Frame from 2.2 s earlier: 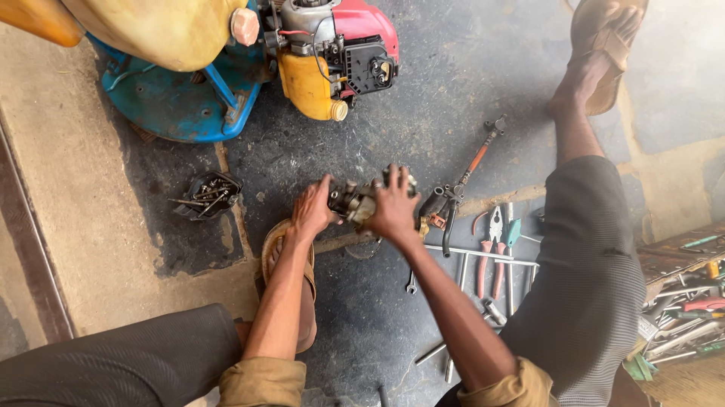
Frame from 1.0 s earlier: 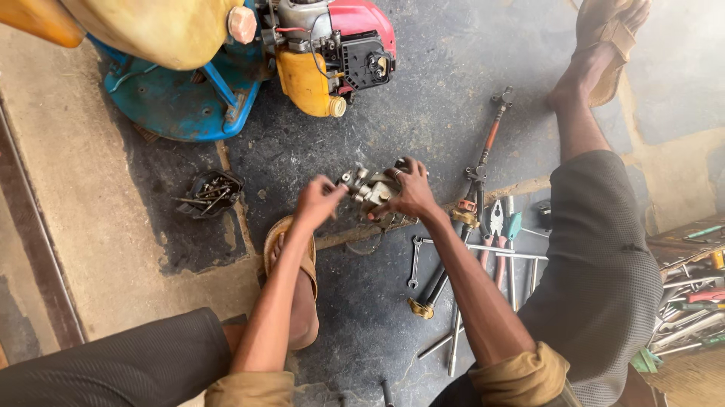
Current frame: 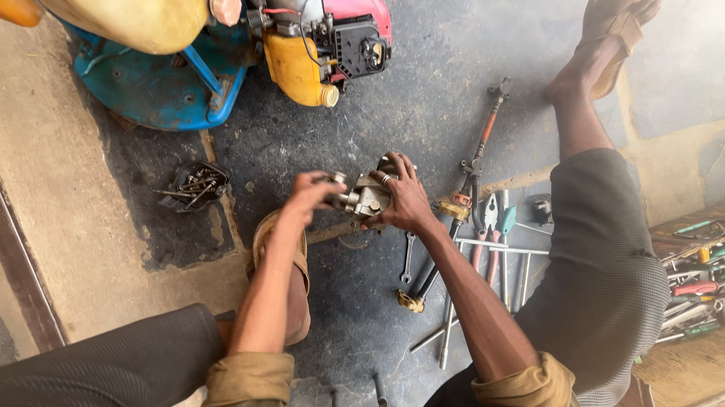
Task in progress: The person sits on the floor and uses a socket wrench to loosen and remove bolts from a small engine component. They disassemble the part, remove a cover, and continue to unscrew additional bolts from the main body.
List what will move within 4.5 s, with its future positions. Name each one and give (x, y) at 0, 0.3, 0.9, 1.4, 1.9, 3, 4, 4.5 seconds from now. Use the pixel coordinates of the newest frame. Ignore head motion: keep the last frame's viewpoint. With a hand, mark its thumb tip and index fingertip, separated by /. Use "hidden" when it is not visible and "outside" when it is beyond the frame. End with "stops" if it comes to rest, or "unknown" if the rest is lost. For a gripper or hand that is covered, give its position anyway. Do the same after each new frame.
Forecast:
silver metal pump body: (376, 193) (377, 192) (384, 177) (388, 183) (383, 183) (386, 186) (354, 188) (361, 185)
dark metal pump head cover: (333, 191) (258, 174) (341, 172) (417, 175) (533, 209) (527, 203) stops
left hand: (337, 186)/(334, 177) (264, 165)/(263, 158) (355, 173)/(353, 160) (425, 182)/(419, 164) (429, 169)/(413, 143) (394, 184)/(367, 153) (359, 209)/(325, 178) (363, 215)/(341, 163)
right hand: (369, 230)/(374, 174) (368, 219)/(381, 165) (354, 207)/(367, 155) (410, 191)/(421, 166) (514, 196)/(527, 197) (443, 172)/(451, 164) (371, 169)/(389, 168) (385, 159)/(400, 171)

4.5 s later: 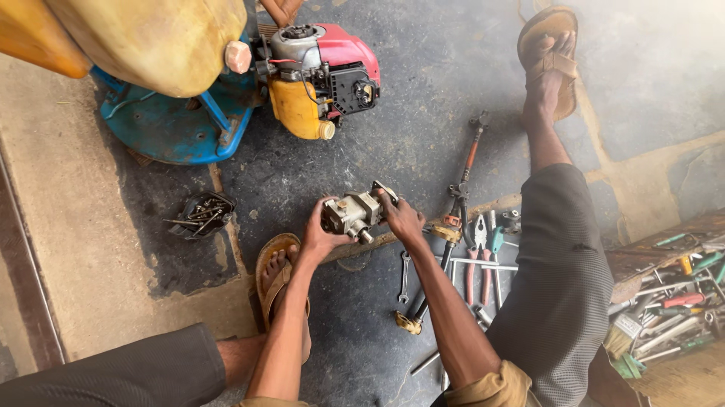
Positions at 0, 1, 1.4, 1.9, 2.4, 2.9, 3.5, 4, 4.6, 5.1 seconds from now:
silver metal pump body: (358, 211) (350, 209) (355, 201) (360, 199) (364, 196) (370, 200) stops
long steel T-handle socket wrench: (452, 278) (452, 278) (466, 307) (489, 308) (529, 302) (390, 196) (383, 189) (401, 184) (404, 182) (421, 185)
left hand: (361, 239)/(338, 191) (360, 222)/(351, 183) (373, 221)/(365, 180) (376, 219)/(355, 167) (390, 216)/(362, 172) (391, 209)/(372, 178) (395, 208)/(375, 178) (389, 208)/(370, 179) (396, 212)/(381, 181) (394, 213)/(381, 181)
right hand: (379, 186)/(394, 198) (462, 261)/(477, 252) (456, 273)/(489, 254) (483, 248)/(486, 254) (565, 190)/(512, 183) (505, 151)/(463, 154) (507, 145)/(471, 133) (464, 143)/(446, 111) (460, 137)/(432, 122) (481, 138)/(446, 113)

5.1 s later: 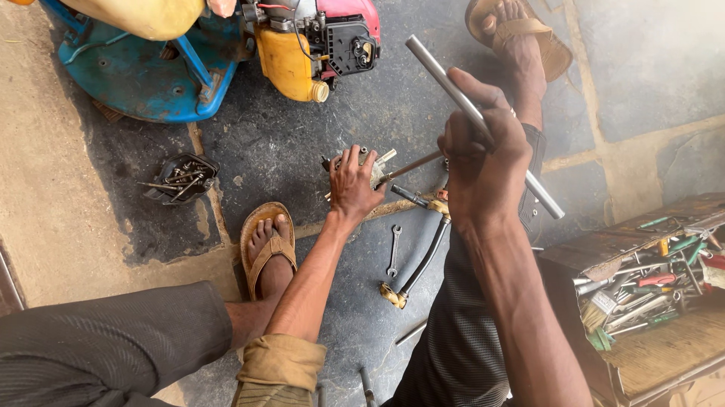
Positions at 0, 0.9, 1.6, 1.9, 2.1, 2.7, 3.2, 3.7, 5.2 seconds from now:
long steel T-handle socket wrench: (447, 149) (422, 157) (427, 147) (427, 147) (425, 154) (429, 166) (404, 151) (401, 173) (412, 167)
left hand: (385, 185)/(373, 151) (384, 192)/(377, 155) (381, 185)/(375, 153) (380, 187)/(373, 153) (382, 188)/(378, 157) (377, 191)/(375, 158) (372, 196)/(375, 160) (378, 191)/(372, 159) (379, 192)/(372, 157)
right hand: (492, 106)/(455, 77) (421, 170)/(396, 97) (443, 109)/(459, 83) (436, 121)/(454, 88) (425, 140)/(436, 110) (392, 162)/(427, 141) (406, 109)/(401, 132) (393, 137)/(393, 169) (424, 165)/(400, 119)

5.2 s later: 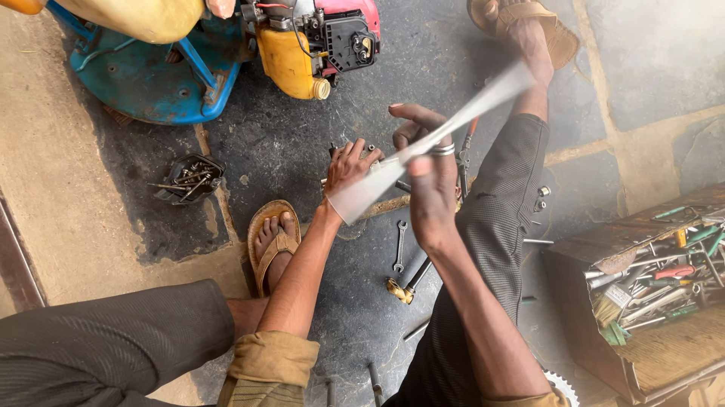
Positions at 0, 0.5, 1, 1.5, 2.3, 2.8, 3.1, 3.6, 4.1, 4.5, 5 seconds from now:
silver metal pump body: (359, 167) (363, 167) (366, 169) (367, 167) (369, 169) (368, 169) (371, 165) (375, 172) (378, 175) stops
long steel T-handle socket wrench: (410, 159) (410, 165) (413, 172) (430, 143) (414, 123) (400, 112) (404, 102) (397, 103) (424, 98) (434, 110) (424, 127)
right hand: (420, 156)/(398, 112) (439, 157)/(391, 138) (464, 147)/(399, 187) (487, 122)/(455, 160) (460, 89)/(435, 125) (416, 82)/(418, 76) (441, 52)/(446, 26) (371, 77)/(383, 53) (485, 58)/(443, 68) (469, 83)/(452, 68) (455, 79)/(429, 112)

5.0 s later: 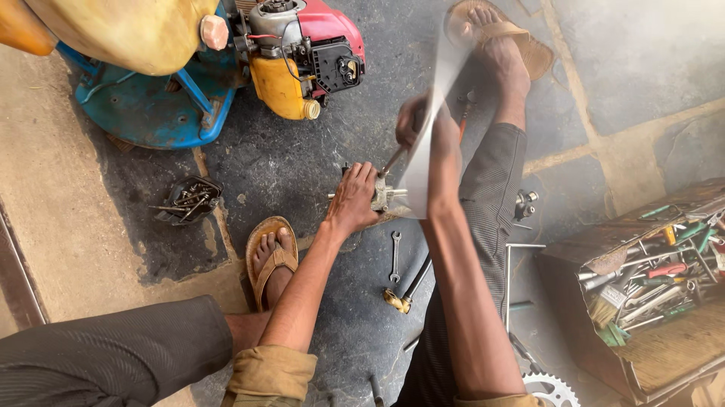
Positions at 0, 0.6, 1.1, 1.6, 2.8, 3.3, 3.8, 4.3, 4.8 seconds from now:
long steel T-handle socket wrench: (409, 140) (408, 152) (405, 131) (418, 141) (416, 143) (425, 141) (422, 150) (413, 151) (439, 129)
left hand: (376, 207)/(376, 178) (371, 203)/(374, 181) (371, 205)/(373, 173) (377, 209)/(375, 177) (388, 214)/(377, 176) (409, 232)/(381, 165) (394, 216)/(377, 175) (388, 214)/(380, 177) (391, 199)/(387, 168)
right hand: (435, 95)/(414, 126) (416, 96)/(414, 122) (399, 116)/(401, 83) (460, 115)/(431, 98) (448, 117)/(425, 127) (456, 116)/(441, 126) (454, 124)/(438, 135) (427, 125)/(437, 115) (480, 95)/(482, 77)

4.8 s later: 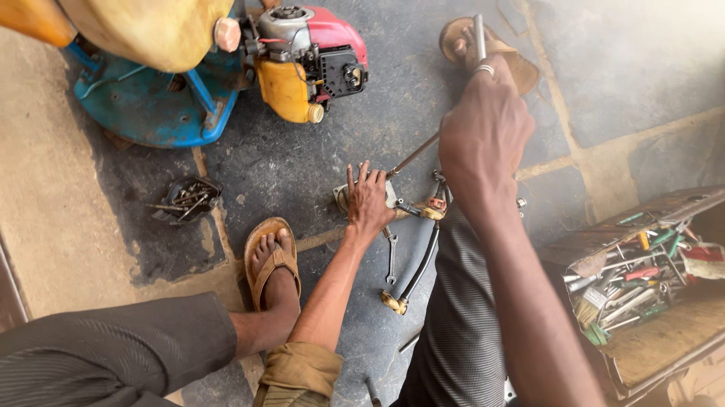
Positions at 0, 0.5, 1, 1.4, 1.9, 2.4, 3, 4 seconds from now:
long steel T-handle socket wrench: (442, 133) (427, 155) (420, 152) (418, 149) (426, 164) (420, 160) (419, 156) (428, 163)
left hand: (386, 204)/(383, 173) (373, 212)/(379, 181) (381, 215)/(377, 182) (375, 214)/(374, 183) (376, 214)/(373, 182) (374, 212)/(375, 180) (377, 217)/(374, 182) (380, 215)/(375, 179)
right hand: (482, 102)/(483, 85) (419, 103)/(444, 119) (465, 109)/(423, 124) (435, 136)/(429, 125) (449, 142)/(438, 159) (449, 132)/(415, 140) (435, 149)/(434, 136) (468, 138)/(434, 155)

